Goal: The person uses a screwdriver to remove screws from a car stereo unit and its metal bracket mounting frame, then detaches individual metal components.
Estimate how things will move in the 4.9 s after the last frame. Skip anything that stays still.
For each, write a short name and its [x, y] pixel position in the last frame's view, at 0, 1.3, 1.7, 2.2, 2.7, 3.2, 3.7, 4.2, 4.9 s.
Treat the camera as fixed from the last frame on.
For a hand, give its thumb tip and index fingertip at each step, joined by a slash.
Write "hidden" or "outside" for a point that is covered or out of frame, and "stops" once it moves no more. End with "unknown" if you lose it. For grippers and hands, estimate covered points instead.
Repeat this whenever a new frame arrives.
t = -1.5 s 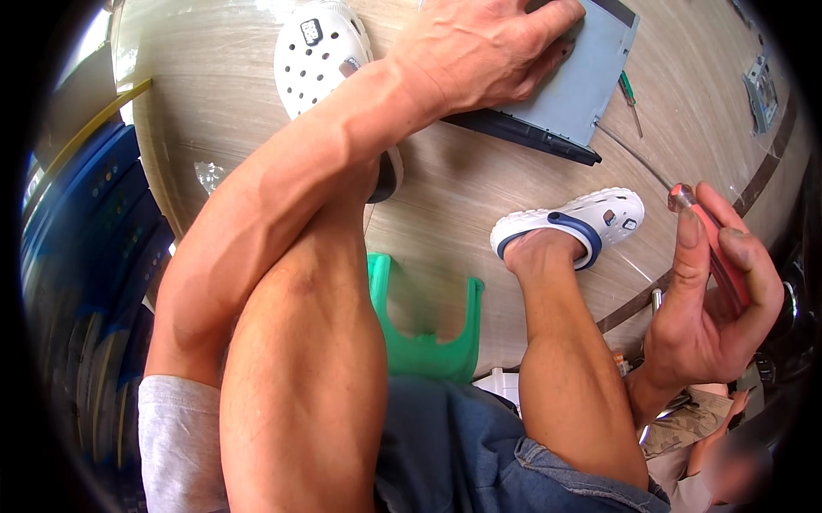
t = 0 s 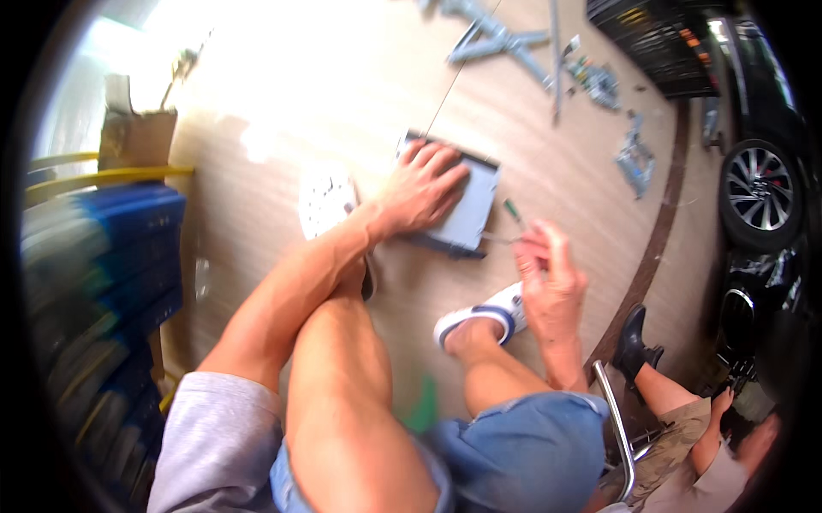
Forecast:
left hand: [448, 194]/[463, 169] [584, 331]/[585, 300] [582, 289]/[596, 247] [573, 282]/[581, 236] [533, 254]/[532, 210] [566, 322]/[585, 280] [568, 291]/[584, 251] [609, 254]/[602, 222] [523, 315]/[528, 284]
right hand: [515, 247]/[533, 219] [518, 243]/[514, 233] [494, 219]/[492, 206] [479, 221]/[480, 218] [490, 239]/[500, 235] [480, 233]/[474, 222] [485, 240]/[484, 232] [503, 240]/[508, 219] [495, 242]/[507, 219]

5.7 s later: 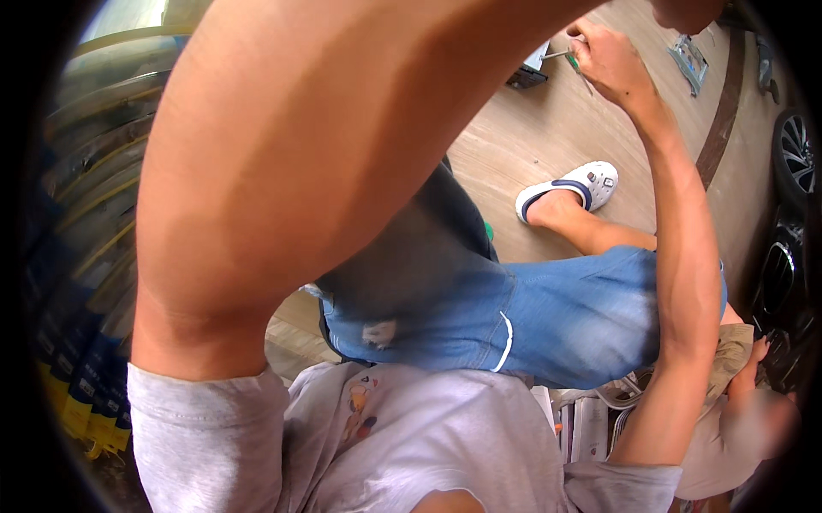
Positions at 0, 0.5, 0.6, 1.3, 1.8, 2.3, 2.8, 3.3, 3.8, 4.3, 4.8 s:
left hand: [524, 88]/[532, 80] [469, 128]/[484, 116] [467, 130]/[483, 118] [476, 117]/[489, 110] [504, 96]/[510, 91] [518, 68]/[522, 66] [541, 52]/[543, 52] [624, 25]/[622, 27] [674, 18]/[671, 22] [669, 21]/[667, 25] [659, 15]/[655, 19]
right hand: [570, 37]/[571, 27] [575, 39]/[573, 29] [574, 37]/[574, 28] [568, 33]/[568, 21] [568, 35]/[565, 17] [570, 36]/[568, 27] [575, 36]/[572, 33] [566, 40]/[560, 20] [570, 40]/[562, 22] [568, 47]/[567, 29] [565, 54]/[568, 34]

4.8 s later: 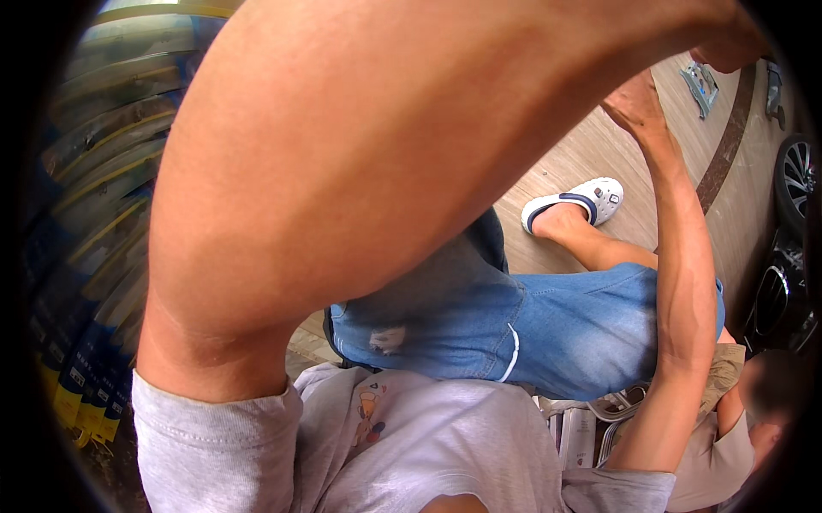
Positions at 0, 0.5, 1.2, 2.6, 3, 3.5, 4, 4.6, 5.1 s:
left hand: [686, 44]/[681, 47] outside/[666, 2] [641, 8]/outside [677, 42]/[665, 30] [682, 51]/[668, 27] [682, 49]/[666, 28] [685, 54]/[668, 30] stops
right hand: [585, 69]/[590, 50] [581, 60]/[577, 39] [571, 60]/[582, 41] [577, 63]/[578, 44] [587, 67]/[579, 45] [583, 66]/[579, 41] [579, 68]/[579, 50] [584, 75]/[573, 49] [585, 70]/[582, 48]

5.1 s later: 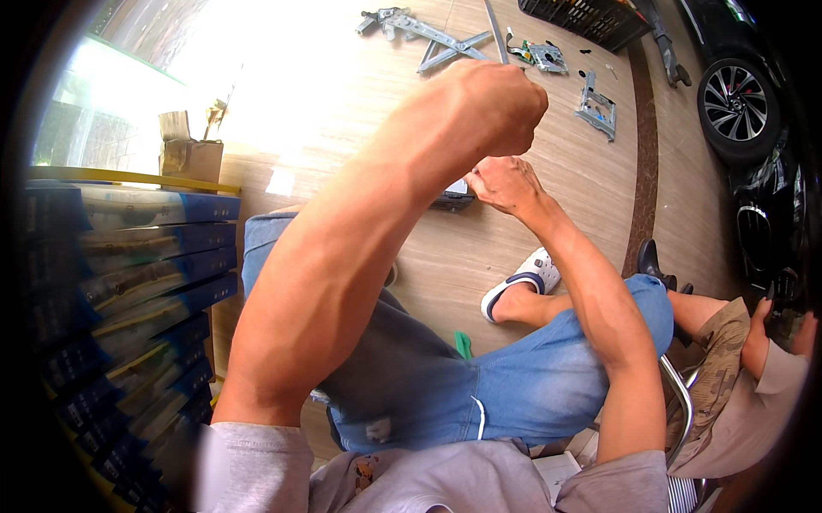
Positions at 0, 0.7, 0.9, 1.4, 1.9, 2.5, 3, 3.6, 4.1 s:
left hand: [524, 131]/[509, 117] [521, 129]/[517, 109] [523, 127]/[514, 113] [508, 119]/[516, 121] [527, 103]/[529, 110] [525, 105]/[530, 107] [489, 100]/[488, 107] [486, 101]/[477, 107] [506, 111]/[494, 103]

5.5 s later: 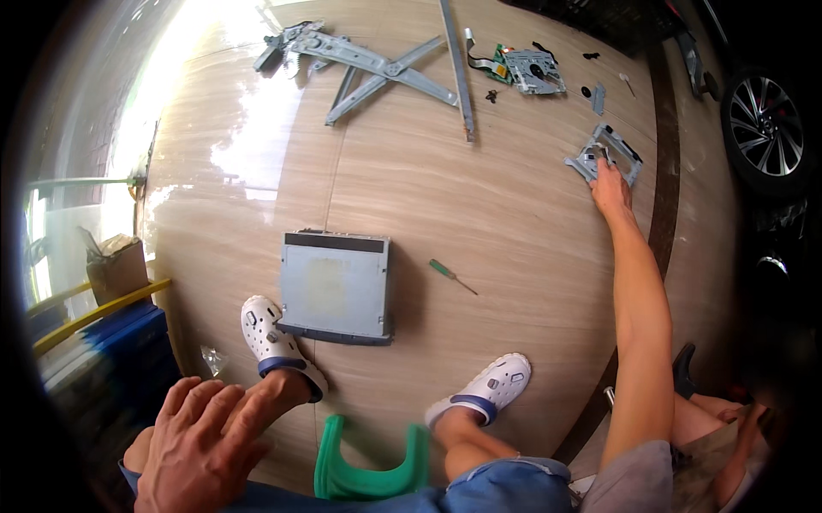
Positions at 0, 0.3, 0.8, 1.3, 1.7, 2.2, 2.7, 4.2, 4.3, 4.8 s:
right hand: [595, 181]/[601, 164] [614, 173]/[627, 153] unknown

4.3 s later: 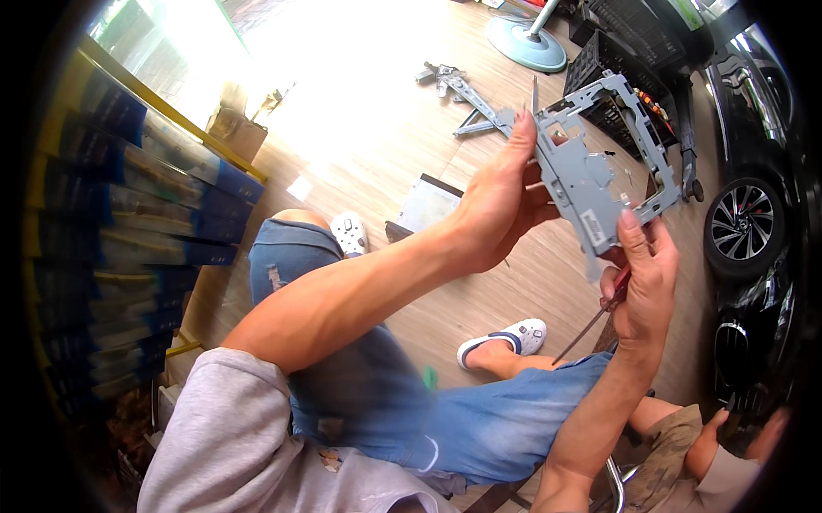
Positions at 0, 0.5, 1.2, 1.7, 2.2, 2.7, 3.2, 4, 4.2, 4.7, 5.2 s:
red-handled screwdriver: [606, 305] [636, 340] [671, 317] [662, 312] [655, 308] [657, 304] [656, 303] [653, 282] [654, 294] [654, 263] [647, 282]
metal mounting frame with barcode label: [604, 167] [570, 186] [572, 264] [569, 266] [570, 265] [570, 265] [569, 263] [557, 253] [557, 256] [537, 218] [532, 212]
left hand: [522, 103]/[572, 143] [499, 88]/[555, 126] [557, 162]/[579, 222] [546, 167]/[575, 219] [548, 166]/[577, 218] [551, 163]/[579, 217] [550, 163]/[579, 216] [538, 165]/[562, 205] [540, 169]/[556, 210] [517, 133]/[542, 180] [508, 116]/[530, 163]
right hand: [636, 206]/[619, 200] [657, 248]/[640, 275] [773, 331]/[744, 336] [775, 387]/[768, 324] [764, 381]/[753, 321] [762, 373]/[748, 315] [760, 362]/[741, 305] [746, 323]/[710, 260] [749, 322]/[715, 260] [743, 288]/[713, 246] [723, 305]/[715, 250]

